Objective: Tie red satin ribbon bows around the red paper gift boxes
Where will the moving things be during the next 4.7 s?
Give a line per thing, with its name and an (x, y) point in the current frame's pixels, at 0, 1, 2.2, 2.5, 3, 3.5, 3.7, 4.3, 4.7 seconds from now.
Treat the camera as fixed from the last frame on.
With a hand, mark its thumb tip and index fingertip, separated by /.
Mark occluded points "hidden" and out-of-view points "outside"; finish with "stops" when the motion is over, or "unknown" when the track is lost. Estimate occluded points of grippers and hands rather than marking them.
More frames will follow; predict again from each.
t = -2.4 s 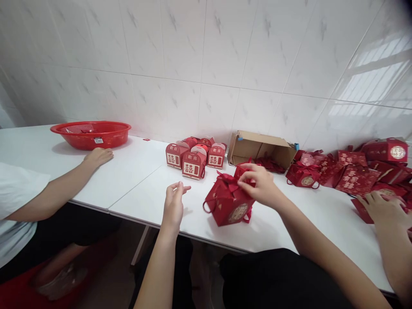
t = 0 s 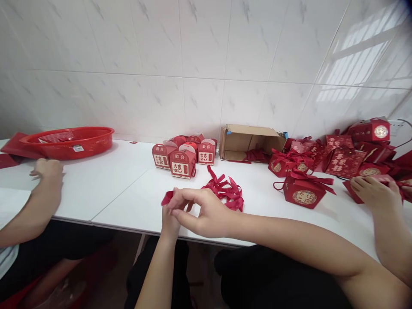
red satin ribbon: (169, 198) (169, 226) (166, 262) (164, 282) (198, 209) (197, 211) (201, 216) (205, 219) (204, 221)
red gift box with cream label and rounded flaps: (183, 164) (183, 164) (187, 190) (188, 200) (183, 209) (180, 210) (177, 207) (168, 206) (174, 205)
right hand: (178, 213)/(170, 209) (163, 270)/(171, 263) outside (174, 304)/(173, 304) (192, 178)/(192, 190) (195, 180)/(196, 183) (202, 174)/(205, 179) (194, 185)/(192, 187) (193, 185)/(189, 189)

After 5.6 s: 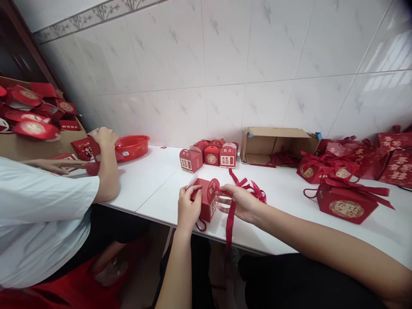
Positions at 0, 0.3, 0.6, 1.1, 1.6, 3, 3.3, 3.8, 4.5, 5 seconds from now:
red satin ribbon: (230, 221) (232, 220) (232, 221) (231, 218) (230, 219) (226, 226) (226, 226) (226, 223) (234, 190) (240, 217)
red gift box with cream label and rounded flaps: (207, 200) (210, 200) (210, 200) (213, 203) (214, 205) (216, 213) (216, 213) (213, 210) (214, 207) (222, 211)
left hand: (199, 190)/(202, 186) (202, 191)/(205, 188) (202, 191)/(205, 187) (206, 192)/(209, 188) (207, 194)/(210, 188) (212, 192)/(216, 192) (212, 192)/(216, 193) (204, 190)/(205, 189) (201, 190)/(201, 188) (210, 191)/(208, 187)
right hand: (220, 188)/(220, 189) (220, 189)/(221, 189) (220, 190)/(222, 190) (220, 187)/(220, 191) (219, 186)/(220, 192) (214, 192)/(211, 187) (214, 192)/(211, 188) (212, 192)/(214, 199) (253, 165)/(247, 169) (223, 175)/(223, 187)

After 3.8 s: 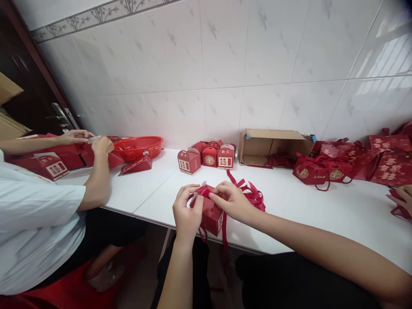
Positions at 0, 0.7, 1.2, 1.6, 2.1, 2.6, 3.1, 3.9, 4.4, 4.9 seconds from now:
red satin ribbon: (224, 225) (231, 192) (237, 219) (239, 227) (244, 231) (246, 230) (247, 219) (223, 203) (216, 202) (215, 200)
red gift box with cream label and rounded flaps: (210, 212) (211, 209) (219, 213) (223, 215) (226, 219) (228, 219) (227, 219) (210, 216) stops
left hand: (201, 192)/(202, 191) (199, 192)/(199, 190) (208, 193)/(205, 189) (211, 194)/(212, 193) (216, 199)/(211, 189) (189, 190)/(189, 195) (206, 190)/(205, 193) (194, 194)/(195, 201) (196, 196)/(201, 202) (195, 197)/(196, 206)
right hand: (210, 194)/(212, 201) (249, 167)/(243, 171) (221, 177)/(221, 189) (216, 187)/(223, 198) (216, 188)/(223, 199) (217, 186)/(218, 191) (228, 187)/(237, 194) (221, 201)/(227, 202) (222, 215)/(227, 208) (221, 200)/(233, 199)

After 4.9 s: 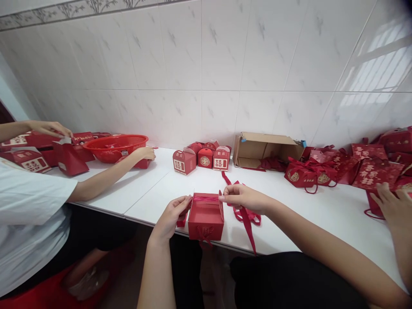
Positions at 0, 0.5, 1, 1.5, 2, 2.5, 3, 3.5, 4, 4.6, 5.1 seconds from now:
red satin ribbon: (212, 201) (211, 200) (213, 202) (210, 196) (209, 194) (224, 184) (227, 180) (225, 181) (213, 192) (204, 173) (212, 166)
red gift box with cream label and rounded flaps: (206, 218) (206, 218) (208, 216) (208, 216) (210, 216) (212, 214) (216, 218) stops
left hand: (192, 198)/(193, 207) (188, 197)/(178, 210) (187, 202)/(175, 215) (183, 199)/(177, 205) (184, 219)/(188, 205) (173, 164)/(177, 166) (197, 136)/(198, 139) (193, 136)/(197, 142) (214, 166)/(210, 175) (202, 165)/(200, 162) (196, 163)/(195, 157)
right hand: (219, 200)/(230, 201) (219, 194)/(228, 200) (218, 204)/(226, 203) (222, 194)/(233, 202) (229, 213)/(227, 209) (241, 160)/(235, 160) (237, 137)/(228, 145) (229, 135)/(223, 147) (215, 167)/(208, 164) (219, 172)/(209, 174) (227, 167)/(219, 163)

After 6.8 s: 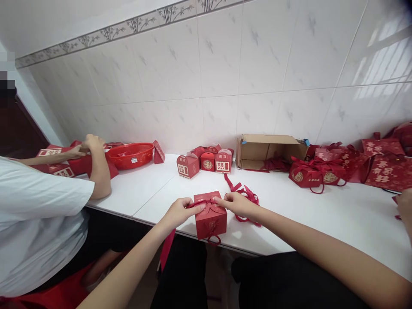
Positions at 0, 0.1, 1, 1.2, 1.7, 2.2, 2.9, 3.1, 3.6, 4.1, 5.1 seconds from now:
red satin ribbon: (209, 203) (210, 202) (221, 201) (221, 200) (221, 197) (217, 191) (210, 195) (207, 196) (214, 194) (211, 198) (211, 200)
left hand: (205, 206)/(193, 210) (204, 206)/(188, 212) (218, 207)/(218, 204) (216, 201)/(216, 203) (213, 191)/(216, 191) (209, 189)/(208, 192) (202, 198)/(195, 206) (203, 192)/(196, 212) (216, 175)/(219, 173) (210, 199)/(207, 202) (206, 201)/(205, 203)
right hand: (215, 199)/(226, 206) (217, 197)/(228, 207) (222, 195)/(227, 200) (223, 197)/(226, 198) (222, 198)/(226, 200) (218, 194)/(219, 194) (208, 193)/(210, 197) (210, 198)/(210, 197) (209, 195)/(216, 205) (209, 194)/(219, 194) (211, 200)/(211, 205)

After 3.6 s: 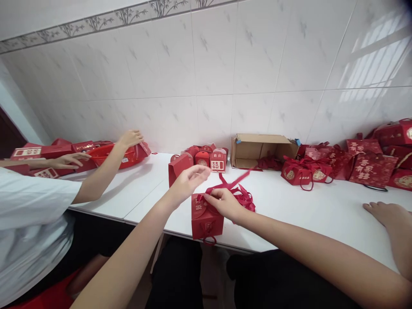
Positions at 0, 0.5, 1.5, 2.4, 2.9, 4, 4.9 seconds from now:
red satin ribbon: (209, 194) (205, 199) (206, 200) (209, 204) (208, 208) (201, 210) (203, 211)
red gift box with cream label and rounded flaps: (207, 217) (208, 220) (209, 222) (208, 224) (206, 227) stops
left hand: (211, 175)/(213, 174) (205, 200)/(202, 203) (201, 202)/(200, 203) (206, 201)/(207, 202) (204, 202)/(208, 204) (200, 196)/(200, 200) (201, 202)/(200, 199)
right hand: (203, 196)/(211, 206) (204, 195)/(213, 194) (206, 200)/(206, 206) (216, 202)/(212, 195) (209, 202)/(207, 201) (219, 208)/(202, 218) (219, 209)/(202, 219)

